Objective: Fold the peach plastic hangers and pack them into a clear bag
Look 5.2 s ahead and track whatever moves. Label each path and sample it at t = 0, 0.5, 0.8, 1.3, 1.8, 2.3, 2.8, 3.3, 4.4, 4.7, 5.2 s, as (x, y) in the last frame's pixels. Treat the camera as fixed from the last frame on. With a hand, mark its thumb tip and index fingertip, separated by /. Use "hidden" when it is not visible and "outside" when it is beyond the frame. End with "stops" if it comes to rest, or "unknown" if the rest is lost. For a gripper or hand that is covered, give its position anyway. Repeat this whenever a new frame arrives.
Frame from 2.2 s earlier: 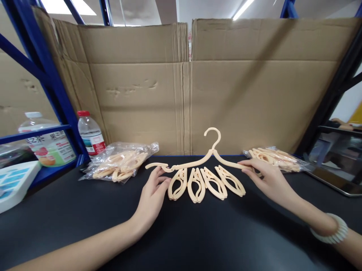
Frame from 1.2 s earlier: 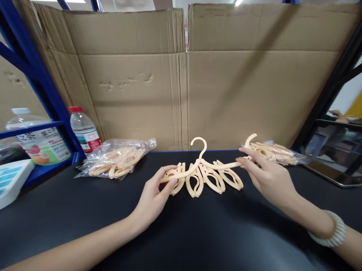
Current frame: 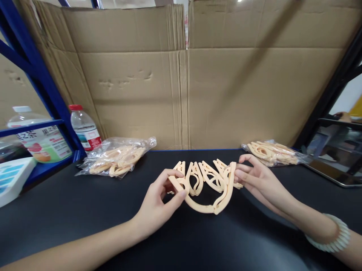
peach folding hanger: (209, 197) (200, 197) (198, 194) (196, 195) (198, 201) (235, 169) (246, 172) (246, 171) (228, 154) stops
peach folding hanger: (225, 172) (225, 172) (225, 172) (225, 172) (225, 172) (225, 172) (225, 172) (229, 174) (214, 154) stops
peach folding hanger: (212, 176) (212, 176) (212, 176) (212, 176) (212, 176) (212, 176) (212, 176) (212, 176) (201, 155) stops
peach folding hanger: (194, 178) (194, 178) (194, 178) (194, 178) (194, 178) (194, 178) (194, 178) (195, 178) (187, 155) stops
peach folding hanger: (178, 171) (178, 171) (178, 171) (178, 171) (178, 171) (178, 171) (178, 171) (176, 175) (174, 155) stops
left hand: (186, 190)/(183, 180) (189, 189)/(185, 173) (189, 189)/(189, 188) (188, 186)/(185, 186) (191, 192)/(189, 190) (188, 191)/(194, 185) (188, 201)/(198, 190) (192, 212)/(202, 185) (196, 174)/(193, 159) (195, 174)/(193, 159) (191, 170)/(193, 159)
right hand: (236, 169)/(240, 163) (226, 216)/(207, 196) (228, 222)/(207, 198) (227, 217)/(208, 201) (227, 218)/(206, 204) (240, 166)/(231, 165) (244, 169)/(244, 169) (231, 188)/(226, 165) (202, 173)/(202, 159) (203, 172)/(202, 158) (204, 171)/(202, 157)

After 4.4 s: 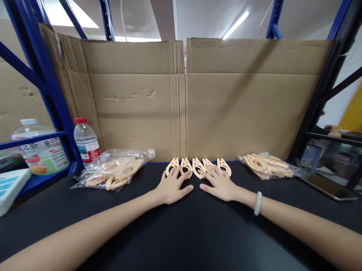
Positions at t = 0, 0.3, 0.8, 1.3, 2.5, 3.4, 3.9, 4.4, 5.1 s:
clear plastic bag: (122, 159) (122, 159) (122, 159) (122, 159) (193, 201) (202, 217) (205, 209) (204, 213) (203, 214)
left hand: (194, 187)/(191, 171) (193, 187)/(191, 172) (189, 183)/(191, 171) (159, 194)/(173, 191) (173, 216)/(183, 225) (186, 236)/(190, 247) outside/(194, 245) (187, 264)/(197, 248) (179, 199)/(183, 193)
right hand: (200, 186)/(200, 171) (201, 185)/(200, 171) (202, 184)/(200, 170) (205, 189)/(202, 191) (209, 176)/(206, 181) (206, 176)/(204, 174) (215, 170)/(212, 169) (194, 221)/(180, 203) (196, 194)/(185, 184)

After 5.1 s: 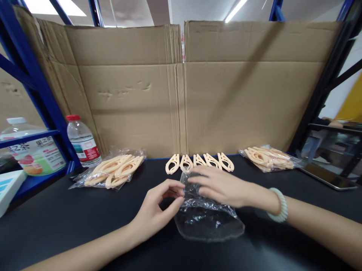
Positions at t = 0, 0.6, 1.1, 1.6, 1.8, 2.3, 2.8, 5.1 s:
peach folding hanger: (226, 163) (235, 170) (249, 180) (235, 264) (224, 228) (218, 207) (217, 197) (217, 197)
clear plastic bag: (207, 210) (211, 214) (215, 218) (215, 215) (212, 216) (206, 215) (213, 224) (215, 222)
left hand: (181, 197)/(185, 190) (188, 211)/(190, 206) (176, 245)/(212, 239) (192, 254)/(216, 239) (191, 253)/(214, 241) (191, 253)/(217, 243) (193, 255)/(216, 245) (190, 248)/(210, 227)
right hand: (199, 190)/(187, 181) (247, 170)/(235, 169) (266, 179)/(256, 175) outside outside/(225, 255) (223, 222)/(225, 233) outside unknown

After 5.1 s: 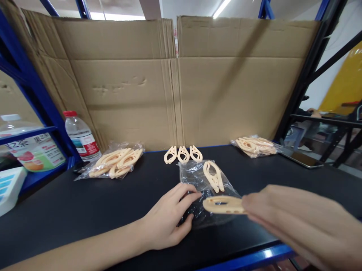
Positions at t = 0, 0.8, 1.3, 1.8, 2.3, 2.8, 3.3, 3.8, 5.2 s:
peach folding hanger: (196, 154) (196, 154) (195, 154) (218, 155) (237, 169) (213, 200) (212, 175) (210, 174) (210, 174)
peach folding hanger: (183, 154) (183, 154) (183, 154) (183, 154) (183, 154) (183, 154) (183, 154) (183, 154) (219, 203)
left hand: (190, 214)/(205, 198) (188, 215)/(205, 195) (188, 215)/(204, 201) (189, 215)/(206, 201) (189, 213)/(206, 198) (187, 214)/(204, 192) (186, 213)/(204, 192) (187, 215)/(204, 196) (187, 212)/(204, 190)

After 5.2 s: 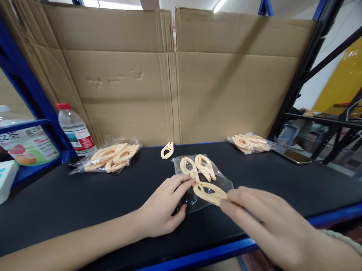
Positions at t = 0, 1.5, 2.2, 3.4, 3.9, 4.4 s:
peach folding hanger: (212, 193) (186, 168) (186, 168) hidden hidden hidden
peach folding hanger: (167, 151) hidden (204, 174) hidden hidden hidden
clear plastic bag: (203, 182) (201, 184) (196, 183) (198, 193) (200, 212) (281, 213)
left hand: (182, 204)/(198, 183) (181, 206)/(197, 185) (181, 201)/(196, 177) (172, 212)/(180, 215) unknown

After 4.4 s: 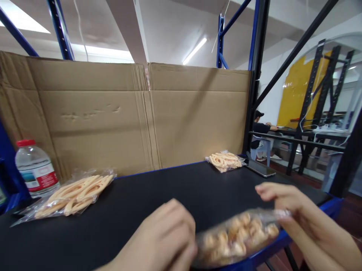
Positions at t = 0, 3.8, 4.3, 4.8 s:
clear plastic bag: (239, 237) (212, 167) stops
clear bag of peach hangers: (72, 195) (73, 198) (82, 195) (89, 191)
right hand: (276, 211)/(273, 218) (95, 184)/(99, 187) (88, 185)/(92, 188) unknown

